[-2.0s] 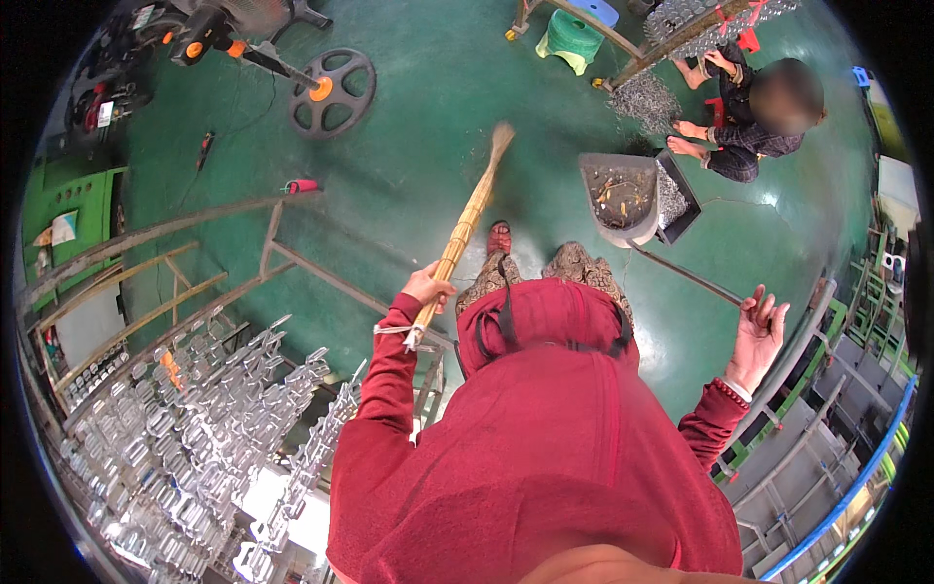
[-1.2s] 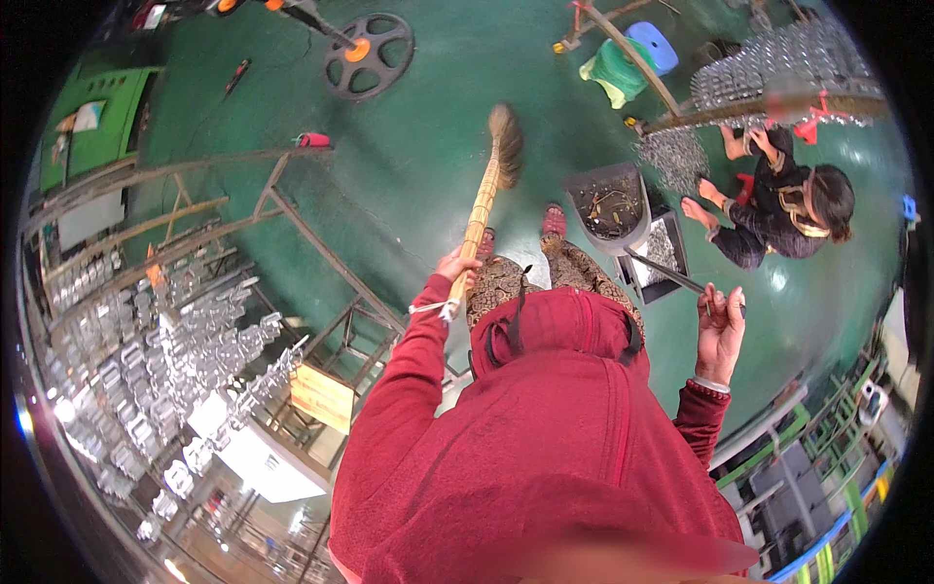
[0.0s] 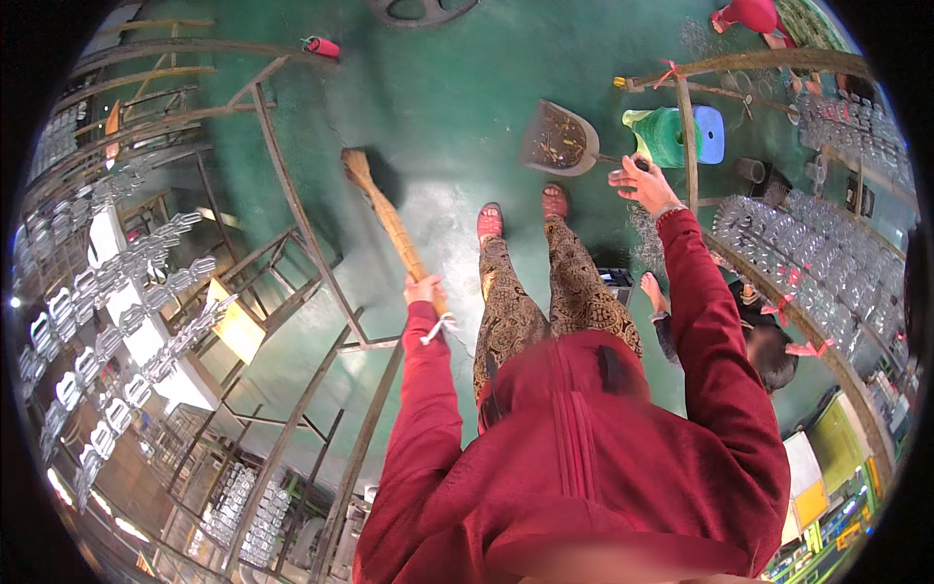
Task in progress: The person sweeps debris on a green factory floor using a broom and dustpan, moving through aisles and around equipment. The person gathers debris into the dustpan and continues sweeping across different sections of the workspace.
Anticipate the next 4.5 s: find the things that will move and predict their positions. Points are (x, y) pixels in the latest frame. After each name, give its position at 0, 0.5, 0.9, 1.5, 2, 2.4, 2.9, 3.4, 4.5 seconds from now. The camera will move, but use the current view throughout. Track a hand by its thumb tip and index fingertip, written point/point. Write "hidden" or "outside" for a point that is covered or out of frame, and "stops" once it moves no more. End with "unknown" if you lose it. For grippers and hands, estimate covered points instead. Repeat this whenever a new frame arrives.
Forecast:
straw broom: (394, 226) (523, 202) (486, 213) (507, 225) (458, 228) (556, 229) (518, 216) (486, 215) (409, 58)
gray long-handled dustpan: (565, 143) (567, 130) (573, 131) (576, 130) (588, 129) (594, 126) (592, 127) (602, 129) (573, 64)
left hand: (436, 276)/(425, 274) (534, 306)/(515, 274) (487, 338)/(469, 298) (502, 356)/(483, 318) (506, 285)/(495, 281) (541, 332)/(535, 305) (538, 316)/(522, 290) (479, 327)/(475, 320) (434, 111)/(420, 100)
right hand: (626, 157)/(631, 168) (605, 143)/(613, 144) (606, 147)/(611, 142) (600, 148)/(605, 142) (631, 147)/(634, 140) (640, 144)/(642, 137) (634, 143)/(636, 136) (645, 147)/(649, 143) (645, 121)/(647, 125)

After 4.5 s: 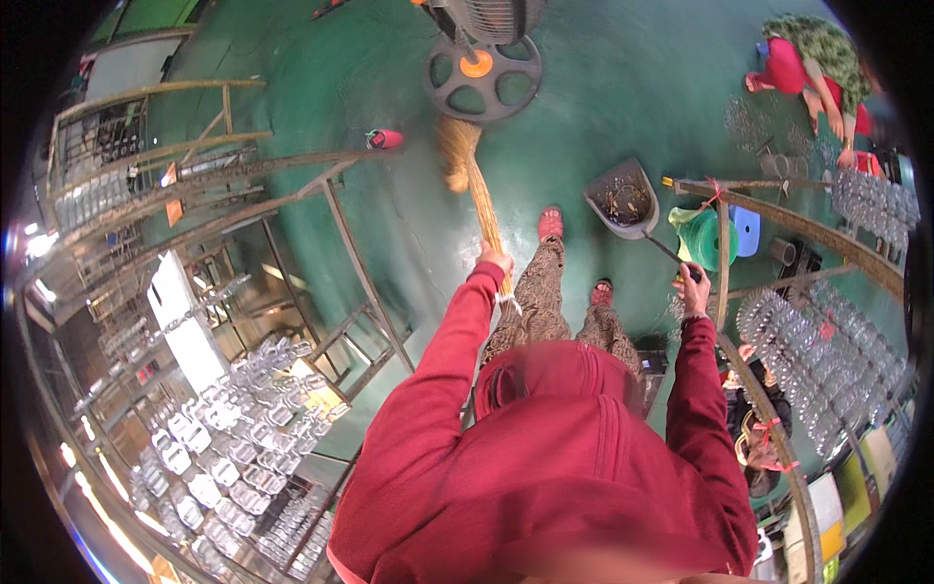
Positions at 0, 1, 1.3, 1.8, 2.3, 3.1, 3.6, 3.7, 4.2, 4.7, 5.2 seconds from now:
straw broom: (482, 201) (540, 163) (564, 212) (580, 88) (589, 194) (541, 155) (532, 147) (538, 152) (562, 118) (534, 149) (600, 100)
gray long-handled dustpan: (626, 203) (633, 199) (639, 197) (643, 203) (647, 236) (643, 237) (644, 228) (645, 221) (651, 154) (692, 53) outside
left hand: (507, 261)/(494, 245) (512, 238)/(509, 201) (500, 283)/(508, 248) (539, 140)/(545, 111) (523, 230)/(544, 201) (510, 222)/(511, 194) (486, 230)/(488, 194) (507, 231)/(508, 200) (530, 206)/(526, 174) (531, 218)/(522, 222) (587, 59)/(586, 63)
right hand: (683, 265)/(685, 265) (667, 247)/(670, 249) (667, 238)/(670, 240) (672, 263)/(673, 266) (663, 299)/(660, 302) (658, 292)/(657, 296) (660, 290)/(659, 295) (662, 285)/(661, 290) (700, 218)/(695, 223) (758, 110)/(754, 118) (791, 18)/(790, 26)

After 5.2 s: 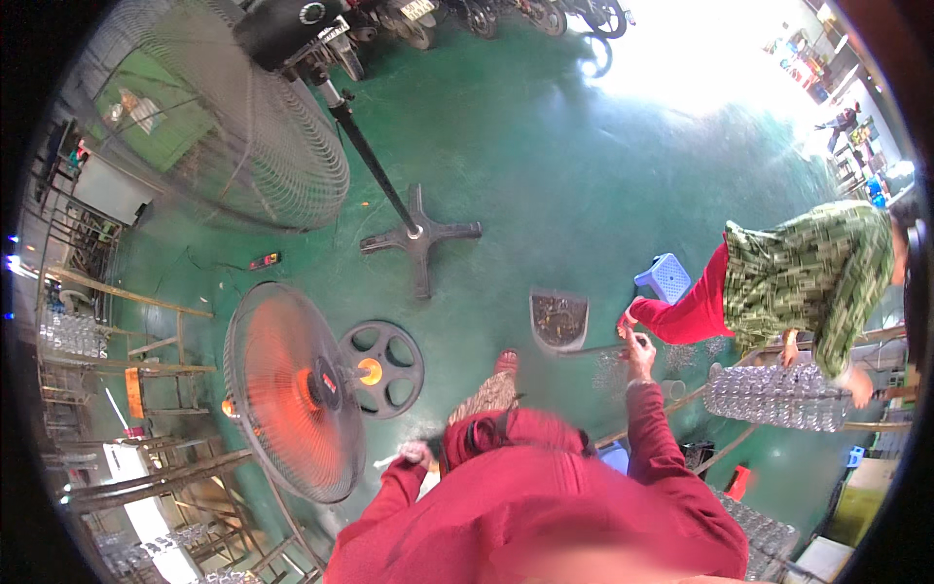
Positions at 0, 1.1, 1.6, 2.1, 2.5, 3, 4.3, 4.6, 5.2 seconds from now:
straw broom: (430, 473) (517, 138) (461, 106) (399, 75) (428, 64) (355, 105) (292, 164) (267, 167) (239, 162)
gray long-handled dustpan: (559, 323) (579, 120) (574, 97) (520, 67) (474, 59) (391, 58) (293, 95) (281, 99) (260, 113)
left hand: (424, 436)/(423, 440) (507, 163)/(514, 165) (468, 120)/(466, 123) (419, 82)/(414, 86) (431, 66)/(430, 69) (393, 92)/(385, 106) (305, 148)/(306, 146) (276, 151)/(276, 149) (259, 139)/(261, 139)
right hand: (631, 329)/(629, 337) (638, 129)/(639, 135) (621, 87)/(624, 94) (562, 54)/(567, 56) (512, 37)/(518, 36) (423, 22)/(429, 24) (312, 53)/(317, 54) (298, 56)/(303, 57) (272, 71)/(277, 72)

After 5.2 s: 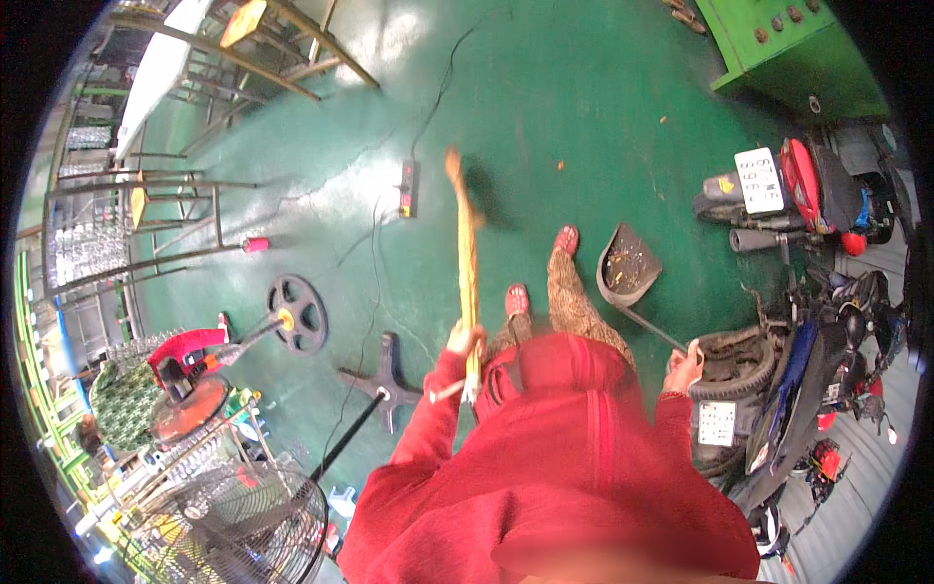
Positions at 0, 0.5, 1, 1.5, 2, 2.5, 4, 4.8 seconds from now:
straw broom: (467, 255) (555, 173) (503, 127) (573, 84) (597, 48) (626, 177) (635, 7) (783, 98)
gray long-handled dustpan: (628, 270) (642, 209) (656, 209) (661, 201) (643, 211) (627, 257) (670, 159) (700, 147)
left hand: (482, 324)/(482, 329) (565, 202)/(561, 206) (505, 185)/(500, 186) (575, 98)/(573, 102) (560, 74)/(552, 79) (594, 172)/(590, 168) (605, 6)/(604, 5) (771, 94)/(768, 93)
right hand: (699, 340)/(694, 345) (708, 302)/(703, 306) (705, 290)/(700, 295) (690, 300)/(682, 306) (653, 321)/(641, 327) (602, 369)/(589, 370) (666, 215)/(654, 218) (689, 174)/(678, 176)

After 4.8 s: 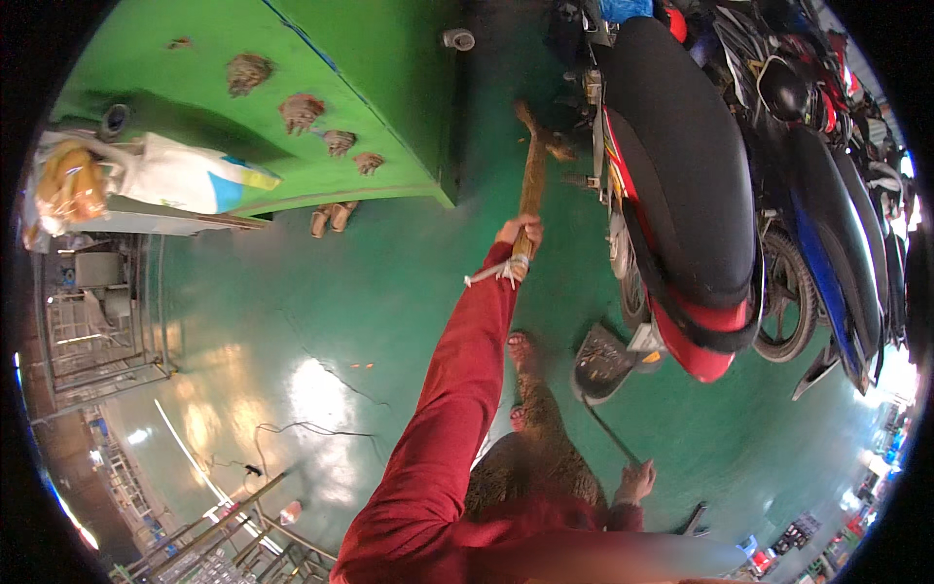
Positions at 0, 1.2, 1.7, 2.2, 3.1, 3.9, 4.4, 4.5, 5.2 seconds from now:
straw broom: (533, 182) (350, 370) (346, 304) (323, 445) (405, 463) (299, 422) (365, 454) (341, 413) (286, 435)
gray long-handled dustpan: (603, 365) (499, 369) (436, 332) (404, 332) (253, 338) (266, 334) (263, 348) (263, 336) (251, 344)
left hand: (531, 216)/(528, 219) (386, 408)/(385, 407) (369, 334)/(370, 331) (368, 502)/(360, 488) (414, 450)/(418, 454) (316, 396)/(320, 401) (369, 422)/(366, 417) (348, 392)/(347, 393) (312, 428)/(316, 435)
right hand: (652, 459)/(647, 460) (600, 421)/(605, 422) (556, 363)/(563, 361) (475, 316)/(491, 311) (242, 269)/(248, 263) (230, 265)/(237, 258) (229, 279)/(235, 273) (229, 273)/(234, 267) (236, 303)/(239, 297)

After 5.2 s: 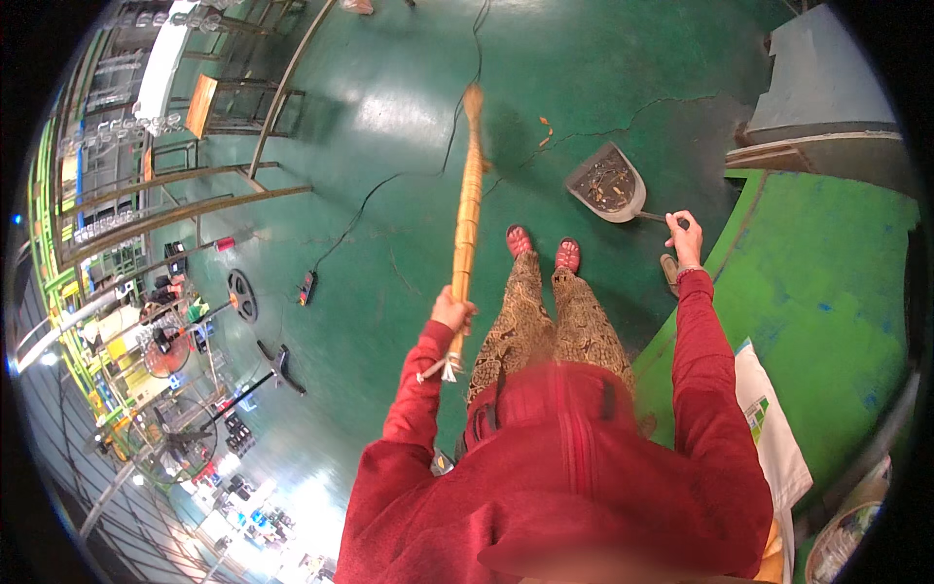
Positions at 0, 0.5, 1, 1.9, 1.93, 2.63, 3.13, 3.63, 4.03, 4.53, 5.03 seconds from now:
straw broom: (468, 212) (497, 180) (505, 197) (476, 107) (480, 93) (533, 206) (600, 86) (651, 132) (561, 184) (396, 212) (359, 229)
gray long-handled dustpan: (610, 185) (603, 170) (613, 173) (621, 178) (621, 178) (622, 234) (627, 240) (633, 246) (617, 252) (623, 237) (632, 135)
left hand: (472, 306)/(462, 293) (469, 253)/(463, 238) (447, 295)/(449, 265) (419, 179)/(426, 161) (418, 154)/(425, 142) (450, 233)/(463, 219) (518, 114)/(536, 93) (594, 126)/(615, 115) (472, 169)/(503, 163) (403, 301)/(385, 275) (412, 246)/(405, 245)
right hand: (669, 215)/(672, 221) (649, 200)/(653, 209) (642, 195)/(647, 202) (646, 241)/(648, 249) (643, 247)/(645, 255) (619, 299)/(615, 305) (617, 314)/(613, 318) (614, 328)/(609, 330) (627, 323)/(623, 327) (681, 283)/(677, 288) (711, 157)/(712, 166)

